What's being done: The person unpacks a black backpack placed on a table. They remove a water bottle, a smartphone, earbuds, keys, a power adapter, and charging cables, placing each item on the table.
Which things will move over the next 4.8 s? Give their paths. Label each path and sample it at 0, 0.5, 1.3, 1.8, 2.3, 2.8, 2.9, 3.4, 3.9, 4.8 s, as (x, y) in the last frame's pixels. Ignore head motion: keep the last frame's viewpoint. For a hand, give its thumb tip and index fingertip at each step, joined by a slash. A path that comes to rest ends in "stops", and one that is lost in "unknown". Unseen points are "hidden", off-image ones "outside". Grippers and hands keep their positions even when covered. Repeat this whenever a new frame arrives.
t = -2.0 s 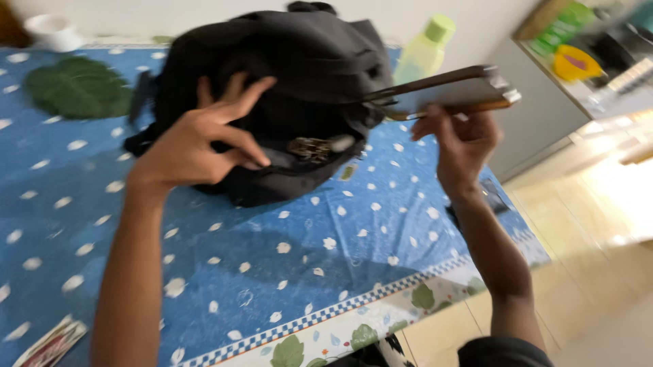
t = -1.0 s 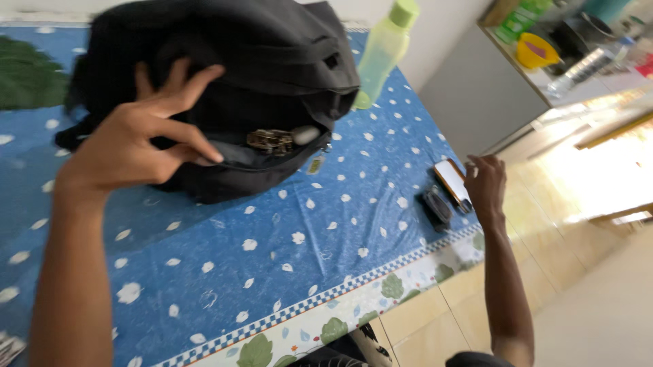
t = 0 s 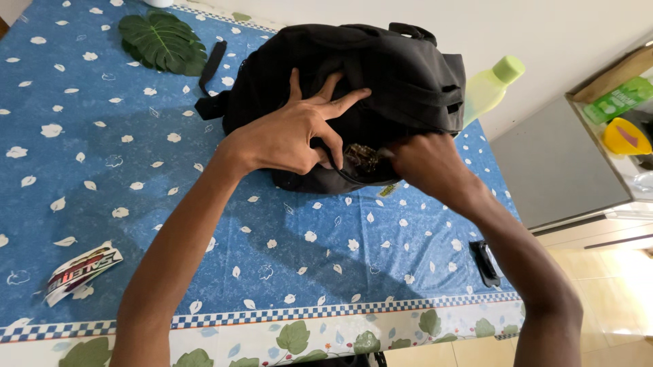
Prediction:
black backpack: (343, 104) (352, 104) (363, 107) (356, 104) (354, 106) (353, 107) (351, 107) (354, 106) (352, 109) (366, 112)
white earbuds case: (386, 153) (488, 187) (484, 265) (487, 277) stops
bunch of gold metal keys and clips: (360, 156) (360, 156) (360, 156) (360, 156) (366, 159) (457, 148) (492, 159) (612, 186) (587, 210) (567, 219)
left hand: (315, 166)/(331, 171) (316, 162)/(338, 168) (335, 159)/(347, 145) (332, 167)/(346, 166) (329, 169)/(340, 174) (330, 167)/(342, 171) (327, 164)/(342, 172) (334, 169)/(342, 171) stops
right hand: (393, 158)/(402, 163) (502, 207)/(506, 182) (488, 296)/(487, 272) (487, 226)/(484, 218) (379, 171)/(383, 156) (471, 163)/(459, 156) (510, 174)/(496, 167) (635, 197)/(618, 192) (603, 219)/(586, 213) (583, 227)/(571, 221)

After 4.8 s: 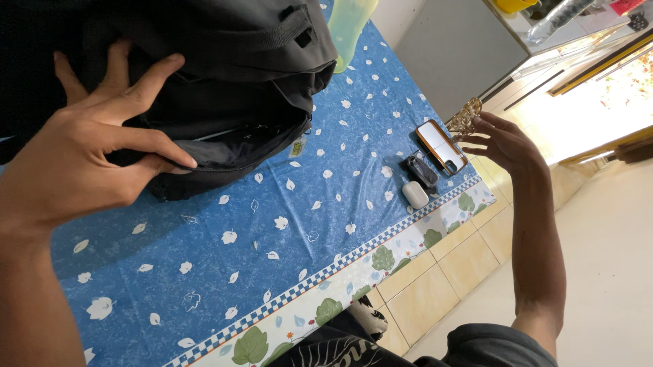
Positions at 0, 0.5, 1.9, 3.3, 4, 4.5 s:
black backpack: (179, 87) (177, 87) (173, 88) (157, 88) (169, 95) (166, 106)
bunch of gold metal keys and clips: (464, 116) (468, 113) (472, 101) (420, 146) (415, 149) (415, 149)
left hand: (178, 174)/(183, 173) (174, 176)/(182, 176) (178, 179)/(179, 176) (170, 180)/(180, 180) (144, 210)/(188, 208) (149, 219)/(198, 213)
right hand: (478, 119)/(469, 115) (473, 121)/(479, 107) (477, 105)/(482, 101) (439, 124)/(439, 123) (271, 135)/(242, 130) (282, 150)/(279, 148)

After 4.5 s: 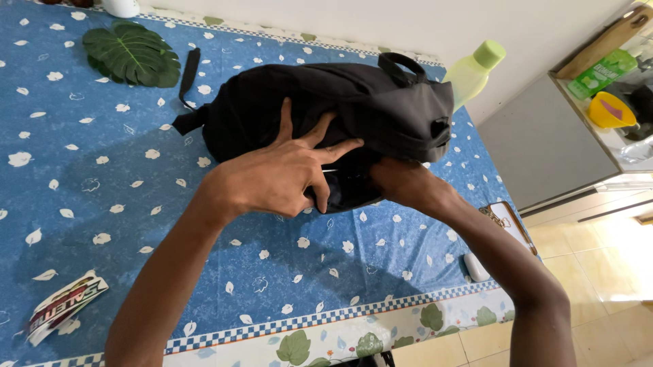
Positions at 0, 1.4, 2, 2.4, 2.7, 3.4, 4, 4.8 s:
black backpack: (332, 127) (353, 117) (341, 116) (345, 118) (343, 124) (342, 128) (341, 119) (345, 120)
small dark metal key clip: hidden (552, 253) (509, 251) hidden hidden hidden hidden hidden
black pen: hidden hidden hidden hidden hidden (358, 169) (552, 205) (534, 279)
left hand: (288, 206)/(321, 213) (329, 179)/(338, 177) (323, 177)/(333, 180) (325, 187)/(339, 192) (318, 196)/(333, 202) (300, 190)/(333, 201) (320, 189)/(333, 194) (328, 192)/(339, 191)
right hand: (381, 184)/(377, 181) (567, 243)/(562, 234) (516, 239)/(514, 232) (460, 204)/(447, 191) (374, 191)/(378, 178) (368, 176)/(364, 167) (553, 235)/(552, 235) (538, 246)/(537, 241)

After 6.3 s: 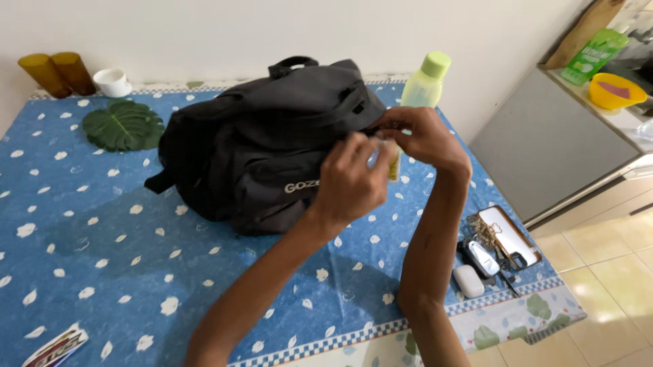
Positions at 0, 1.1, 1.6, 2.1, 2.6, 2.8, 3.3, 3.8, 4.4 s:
black backpack: (270, 143) (269, 137) (271, 142) (277, 149) (270, 150) (267, 150) (268, 144) (284, 142) (264, 154)
left hand: (388, 158)/(390, 145) (378, 138)/(381, 121) (379, 141)/(385, 130) (360, 148)/(365, 146) (360, 161)/(366, 157) (364, 157)/(366, 152) (354, 144)/(353, 142) (280, 144)/(280, 154) (231, 163)/(220, 165)
right hand: (382, 137)/(373, 125) (397, 123)/(392, 105) (379, 155)/(376, 137) (376, 145)/(378, 142) (371, 163)/(380, 145) (365, 161)/(366, 139) (362, 142)/(369, 133) (369, 110)/(377, 105) (274, 177)/(267, 157)

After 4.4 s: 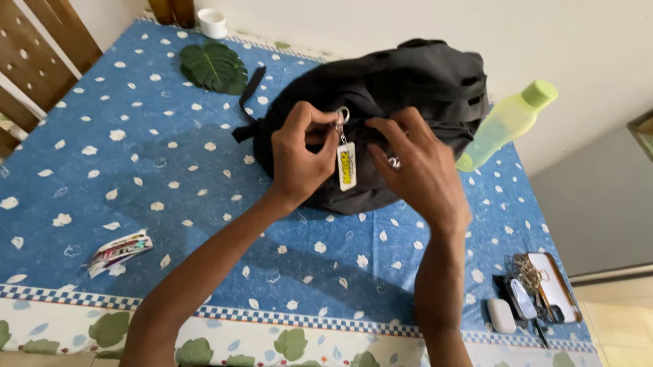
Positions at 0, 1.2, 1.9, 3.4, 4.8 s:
black backpack: (372, 124) (381, 117) (369, 96) (369, 100) (366, 106)
left hand: (338, 124)/(330, 122) (314, 111)/(298, 120) (312, 88)/(305, 69) (320, 162)/(299, 137) (360, 154)/(358, 143)
right hand: (373, 149)/(375, 127) (369, 147)/(376, 104) (374, 120)/(387, 82) (329, 127)/(329, 120) (406, 135)/(409, 136)

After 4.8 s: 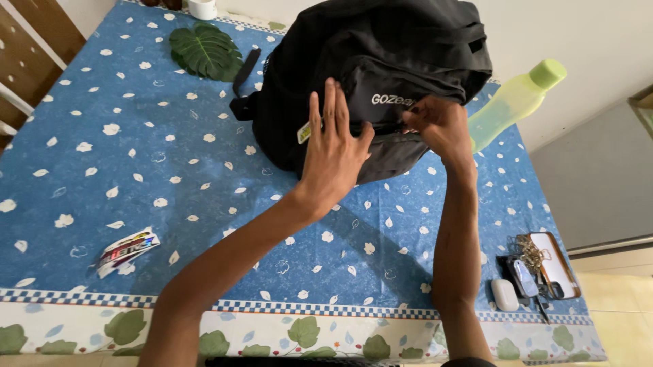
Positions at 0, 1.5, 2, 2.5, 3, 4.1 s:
black backpack: (365, 87) (377, 97) stops
left hand: (361, 138)/(358, 127) (357, 157)/(341, 157) (349, 151)/(353, 131) (339, 173)/(350, 120) (333, 178)/(354, 120) (331, 183)/(351, 125)
right hand: (407, 116)/(410, 117) (453, 170)/(439, 167) (395, 160)/(388, 142) (403, 207)/(374, 203) (358, 176)/(359, 154) (370, 149)/(374, 152)

